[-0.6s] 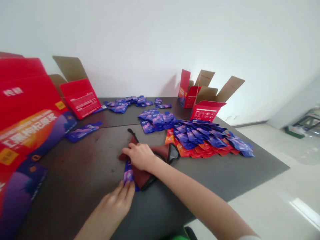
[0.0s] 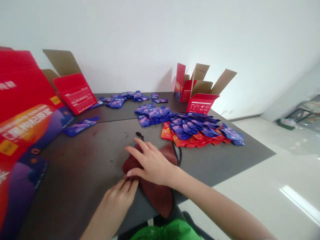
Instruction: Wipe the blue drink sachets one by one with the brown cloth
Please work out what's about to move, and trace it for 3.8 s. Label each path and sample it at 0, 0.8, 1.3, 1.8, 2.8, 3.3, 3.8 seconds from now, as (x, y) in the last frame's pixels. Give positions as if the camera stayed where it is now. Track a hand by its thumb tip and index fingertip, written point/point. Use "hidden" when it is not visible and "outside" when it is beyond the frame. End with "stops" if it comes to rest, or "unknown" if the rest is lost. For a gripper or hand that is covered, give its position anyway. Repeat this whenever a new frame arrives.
brown and grey cloth: (156, 175) (154, 166) (152, 161) (147, 169) (141, 144) (146, 139) (129, 168)
blue drink sachet: (132, 164) (136, 168) (134, 170) (136, 170) (139, 169) (140, 166) hidden
left hand: (121, 191)/(135, 183) (125, 194)/(138, 182) (127, 195)/(140, 183) (127, 194)/(139, 186) (128, 194)/(141, 182) (129, 191)/(142, 182) unknown
right hand: (128, 176)/(129, 150) (135, 143)/(135, 143) (128, 155)/(126, 154) (117, 153)/(120, 141) (138, 142)/(138, 143) (146, 127)/(137, 106) (140, 158)/(138, 135)

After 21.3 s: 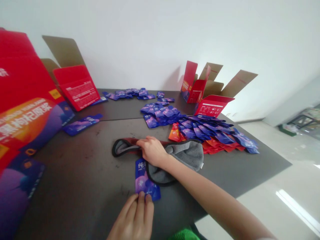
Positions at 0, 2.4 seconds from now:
blue drink sachet: (146, 179) (163, 93)
left hand: (142, 211)/(148, 198) (164, 102)/(156, 103)

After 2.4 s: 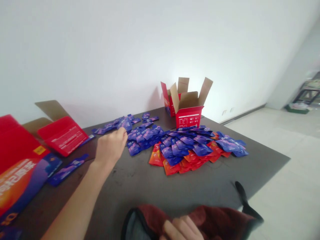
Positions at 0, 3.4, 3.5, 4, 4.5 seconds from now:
brown and grey cloth: hidden (149, 215) (144, 212) (148, 231) (148, 195)
blue drink sachet: hidden hidden hidden (125, 205) (122, 224)

